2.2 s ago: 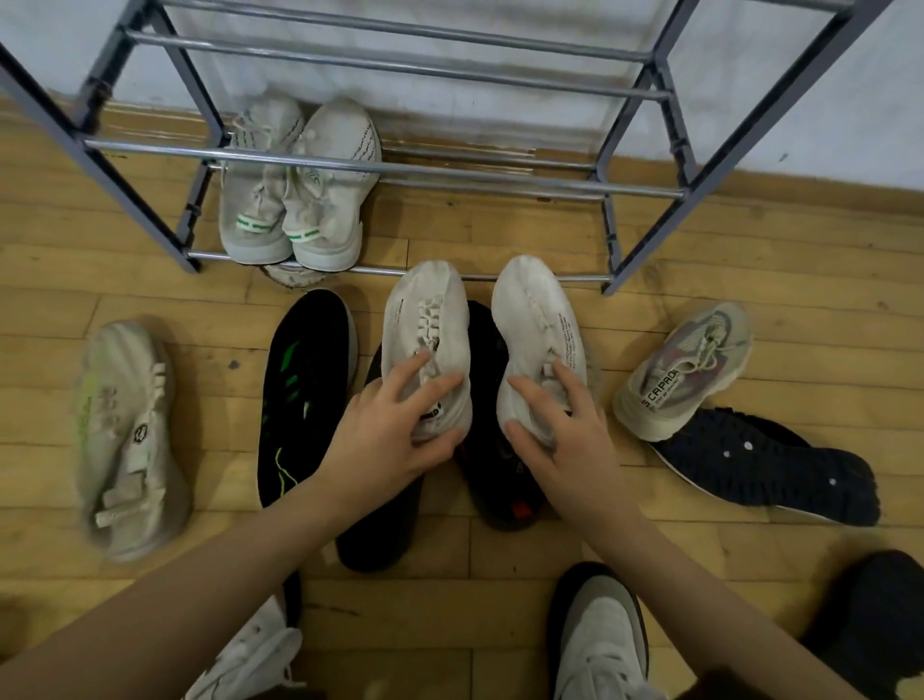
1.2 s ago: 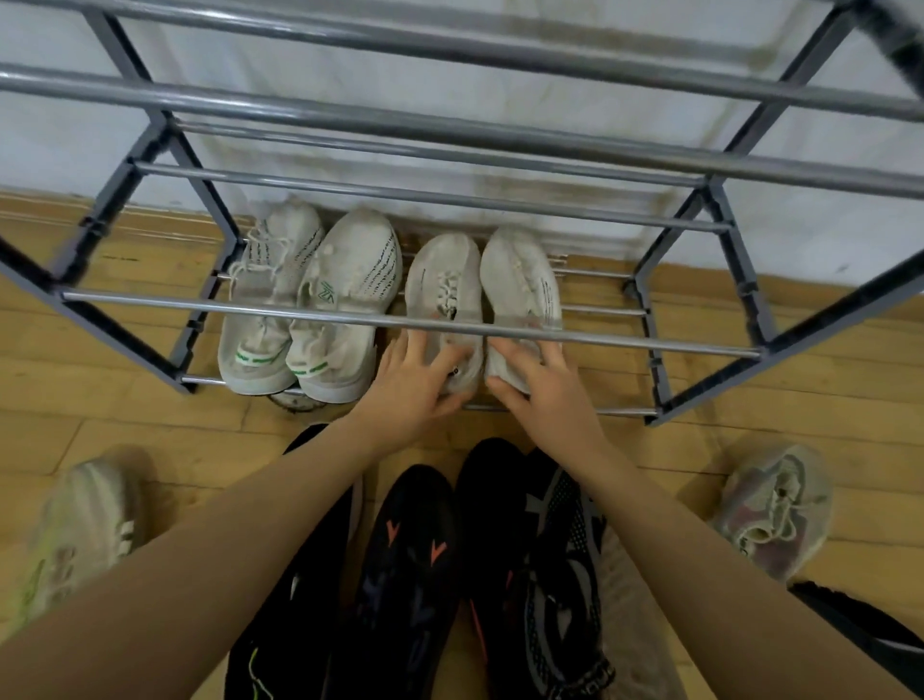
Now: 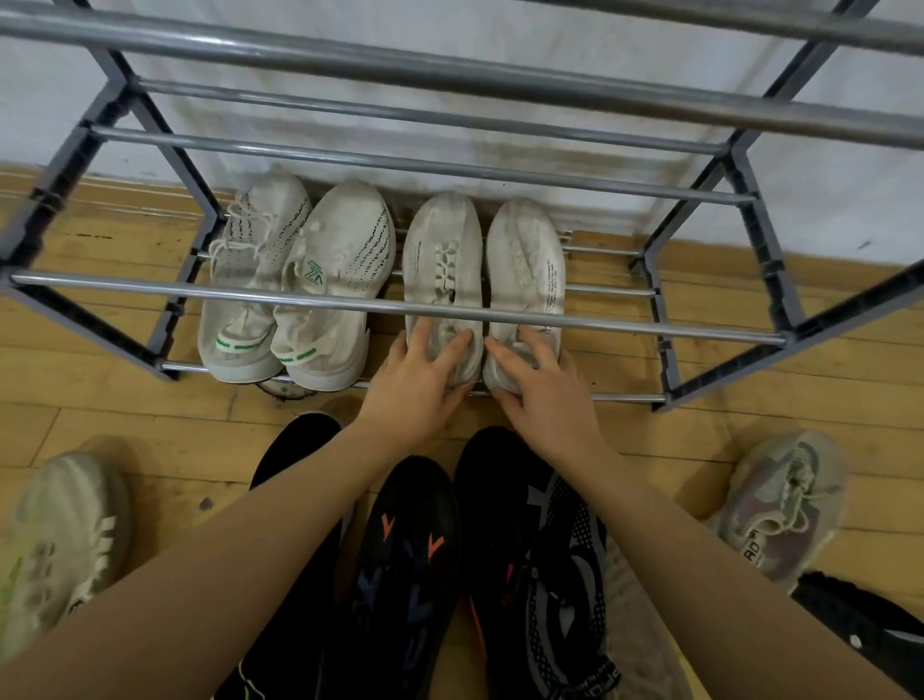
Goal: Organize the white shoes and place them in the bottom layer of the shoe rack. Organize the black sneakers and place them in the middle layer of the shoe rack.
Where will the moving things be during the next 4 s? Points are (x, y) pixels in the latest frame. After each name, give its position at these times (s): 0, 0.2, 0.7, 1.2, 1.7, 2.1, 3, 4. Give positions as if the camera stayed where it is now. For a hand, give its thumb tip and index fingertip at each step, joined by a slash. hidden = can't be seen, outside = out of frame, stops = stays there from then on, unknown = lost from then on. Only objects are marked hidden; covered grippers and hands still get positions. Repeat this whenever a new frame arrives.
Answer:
black sneaker with green stripes: (863, 623) (863, 623) (863, 623) (863, 623) (863, 623) (863, 623) (863, 623) outside
black sneaker with grey mesh: (566, 585) (566, 585) (566, 585) (576, 580) (589, 587) (516, 591) (547, 590) (547, 590)
left hand: (468, 384)/(464, 328) (450, 394)/(449, 334) (338, 516)/(344, 474) (439, 682)/(442, 590) (538, 613)/(539, 532) (479, 573)/(481, 506) (847, 686)/(843, 622) outside/(905, 683)
right hand: (495, 381)/(490, 330) (482, 382)/(486, 333) (417, 478)/(419, 428) (496, 659)/(523, 563) (548, 691)/(574, 593) (488, 687)/(499, 581) (884, 666)/(898, 621) outside

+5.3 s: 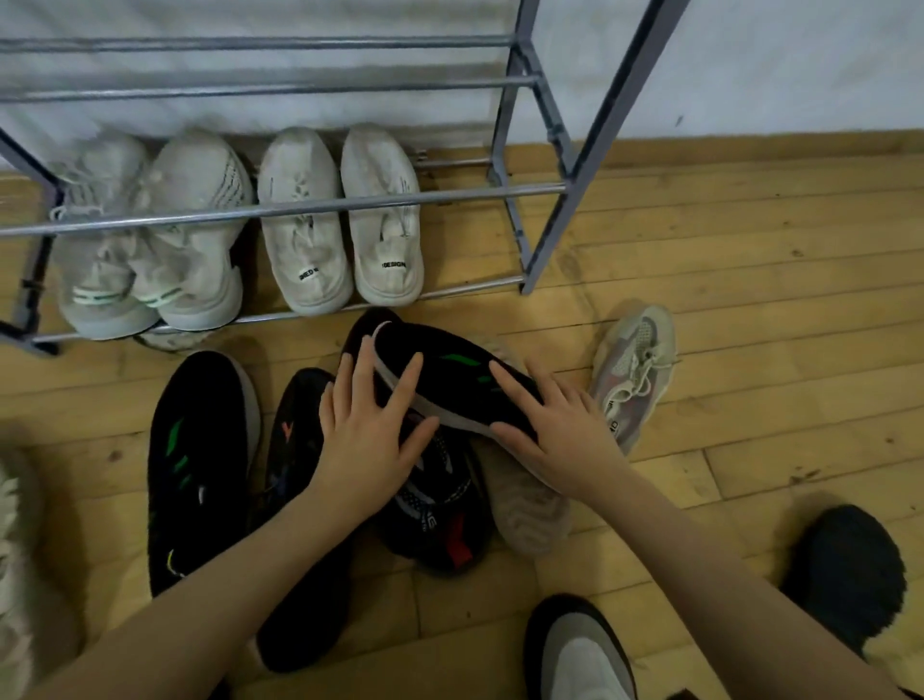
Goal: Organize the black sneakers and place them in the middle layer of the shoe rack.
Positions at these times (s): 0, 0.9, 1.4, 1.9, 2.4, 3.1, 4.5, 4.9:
black sneaker with green stripes: (202, 469) (202, 469) (202, 469) (202, 469) (213, 490) (189, 491) outside outside
black sneaker with green stripes: (469, 387) (482, 423) (424, 386) (276, 415) (265, 417) (234, 471) outside outside
left hand: (436, 417)/(415, 355) (450, 408)/(441, 360) (382, 369)/(370, 303) (229, 492)/(193, 437) (222, 467)/(190, 415) (241, 603)/(211, 513) outside outside
right hand: (493, 420)/(494, 358) (477, 497)/(479, 417) (429, 456)/(422, 404) (279, 475)/(286, 433) (276, 469)/(284, 431) (258, 524)/(268, 480) (28, 613)/(4, 526) outside

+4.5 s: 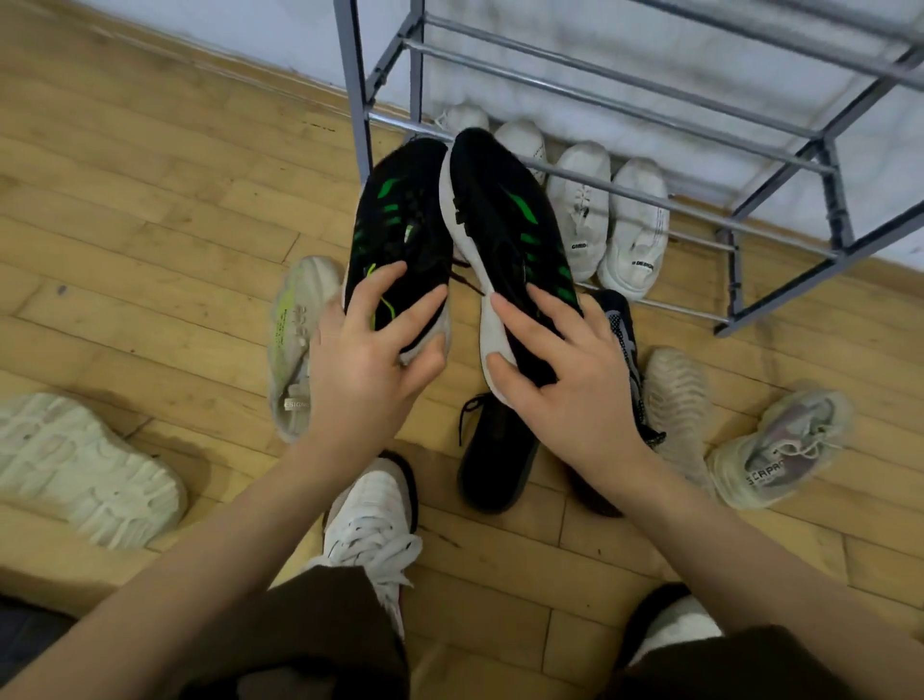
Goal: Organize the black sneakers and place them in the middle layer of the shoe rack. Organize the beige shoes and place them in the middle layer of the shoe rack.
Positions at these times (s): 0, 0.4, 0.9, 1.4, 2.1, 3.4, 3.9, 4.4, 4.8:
black sneaker with green stripes: (400, 253) (465, 136) (485, 74) (489, 59) (465, 55) (458, 73) stops
black sneaker with green stripes: (510, 260) (580, 160) (587, 96) (574, 91) (546, 78) (543, 101) stops
beige sneaker with mauve panels: (84, 471) (84, 471) (84, 471) (84, 471) (84, 471) (84, 471) (84, 471) (121, 411) (244, 312)
left hand: (438, 325)/(437, 285) (500, 223)/(503, 179) (504, 133)/(508, 105) (509, 126)/(510, 94) (480, 127)/(488, 94) (247, 250)/(243, 240) (82, 444)/(5, 425) (81, 404)/outside (218, 304)/(150, 255)
right hand: (496, 344)/(498, 294) (548, 235)/(557, 180) (545, 127)/(557, 93) (534, 143)/(545, 108) (499, 127)/(507, 88) (290, 228)/(296, 209) (116, 404)/(108, 378) (119, 421)/(108, 377) (249, 323)/(247, 264)

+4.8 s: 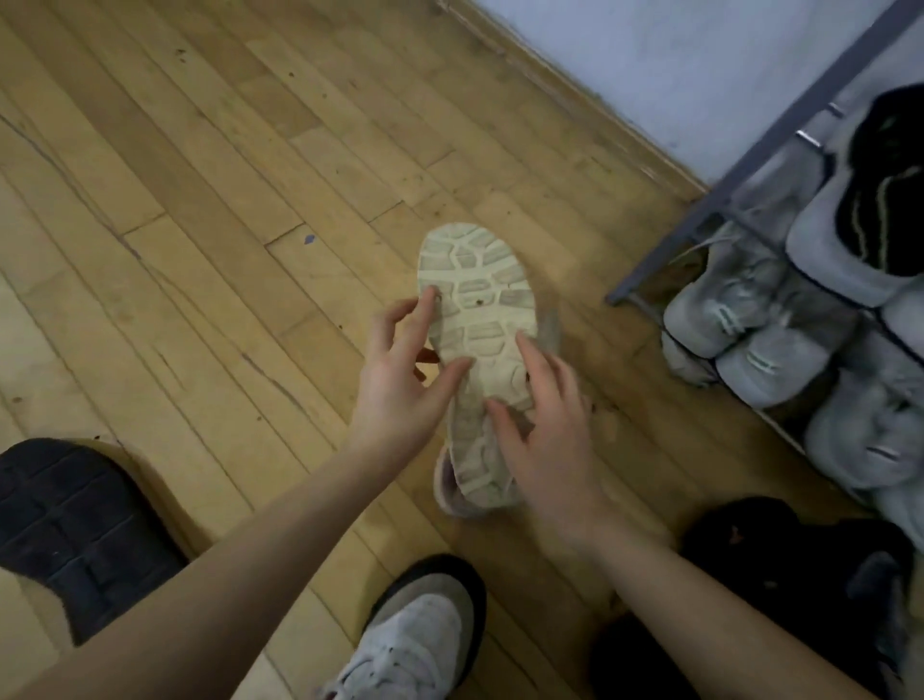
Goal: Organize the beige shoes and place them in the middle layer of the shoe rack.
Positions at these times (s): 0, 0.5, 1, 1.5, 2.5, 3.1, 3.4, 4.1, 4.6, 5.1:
beige sneaker with mauve panels: (476, 364) (689, 454) (635, 433) (631, 433) (654, 460) stops
beige sneaker with mauve panels: outside outside outside outside outside outside outside outside outside (761, 485)
left hand: (467, 357)/(430, 280) (685, 437)/(663, 379) (617, 403)/(598, 361) (618, 421)/(604, 362) outside/(911, 591) outside outside outside outside (794, 502)/(801, 463)
right hand: (489, 394)/(515, 328) (684, 483)/(717, 440) (638, 472)/(657, 420) (630, 480)/(661, 432) outside outside outside outside outside (758, 591)/(767, 539)

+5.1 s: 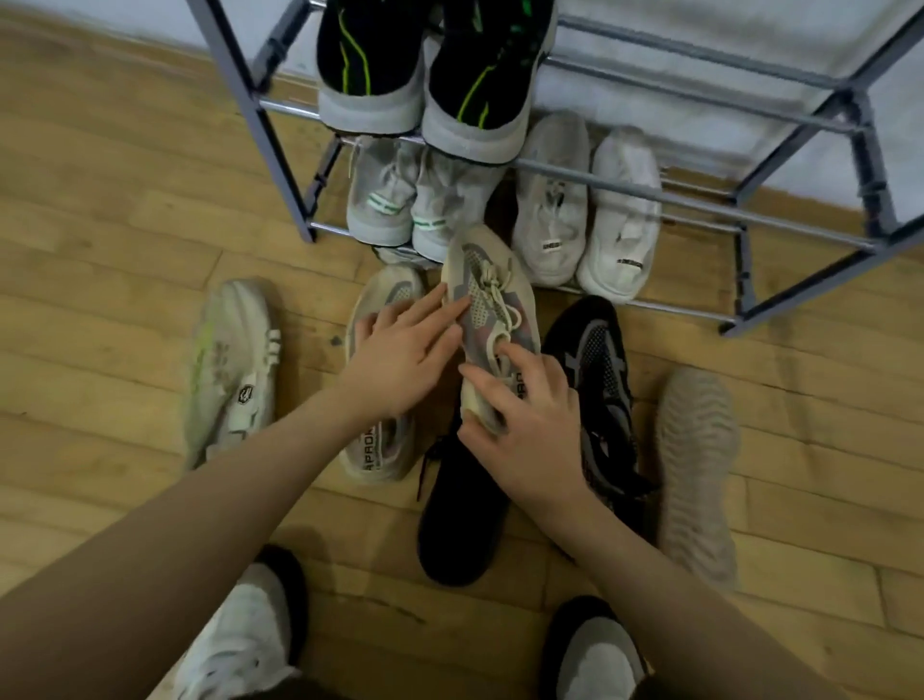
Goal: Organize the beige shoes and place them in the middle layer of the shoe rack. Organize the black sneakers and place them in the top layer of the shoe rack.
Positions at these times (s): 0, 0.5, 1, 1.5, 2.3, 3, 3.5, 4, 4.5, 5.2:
beige sneaker with mauve panels: (384, 372) (383, 365) (381, 370) (302, 290) (305, 87) (654, 43) (620, 80) (611, 79) (623, 71) hidden
beige sneaker with mauve panels: (492, 325) (493, 337) (493, 336) (465, 282) (538, 141) (733, 109) (690, 134) (681, 121) (689, 115) (664, 131)
left hand: (462, 326)/(470, 291) (423, 431)/(400, 368) (404, 442)/(399, 389) (344, 391)/(334, 327) (370, 244)/(353, 155) (713, 89)/(699, 77) (655, 159)/(643, 129) (636, 159)/(629, 139) (643, 169)/(638, 113) outside
right hand: (464, 413)/(466, 367) (457, 432)/(461, 375) (457, 432)/(458, 375) (417, 403)/(424, 336) (536, 248)/(535, 128) (757, 132)/(759, 89) (685, 173)/(697, 115) (670, 148)/(667, 105) (693, 172)/(712, 107) outside

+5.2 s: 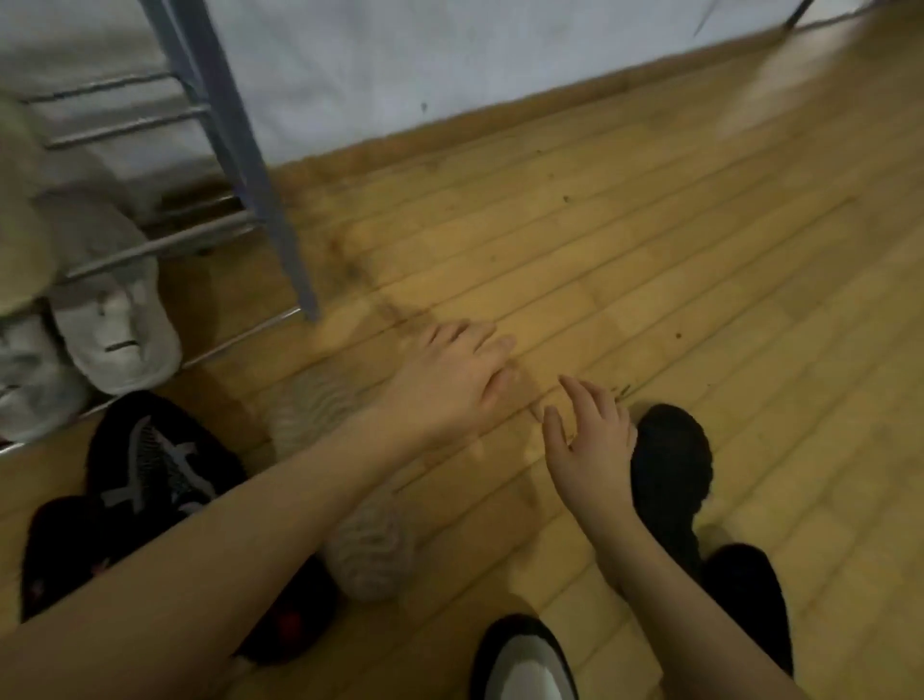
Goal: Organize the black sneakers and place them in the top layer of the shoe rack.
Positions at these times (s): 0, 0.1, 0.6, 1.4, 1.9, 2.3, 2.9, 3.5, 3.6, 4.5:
black sneaker with grey mesh: (166, 483) (166, 483) (166, 483) (166, 483) (166, 483) (166, 483) (166, 483) (168, 529) (172, 528) (153, 538)
black sneaker with grey mesh: (664, 491) (664, 491) (666, 485) (312, 443) (247, 521) (200, 576) (241, 486) (247, 506) (248, 507) (236, 499)
left hand: (505, 373)/(498, 354) (560, 386)/(557, 366) (650, 430)/(657, 401) (266, 400)/(227, 338) (202, 412)/(189, 374) (158, 478)/(137, 419) (173, 458)/(151, 405) (268, 586)/(234, 509) (263, 584)/(239, 511) (213, 597)/(211, 543)
right hand: (548, 404)/(562, 372) (595, 427)/(624, 394) (621, 476)/(663, 438) (307, 483)/(325, 386) (255, 495)/(246, 439) (205, 623)/(219, 479) (254, 484)/(253, 404) (288, 567)/(272, 518) (288, 589)/(273, 512) (274, 560)/(261, 496)

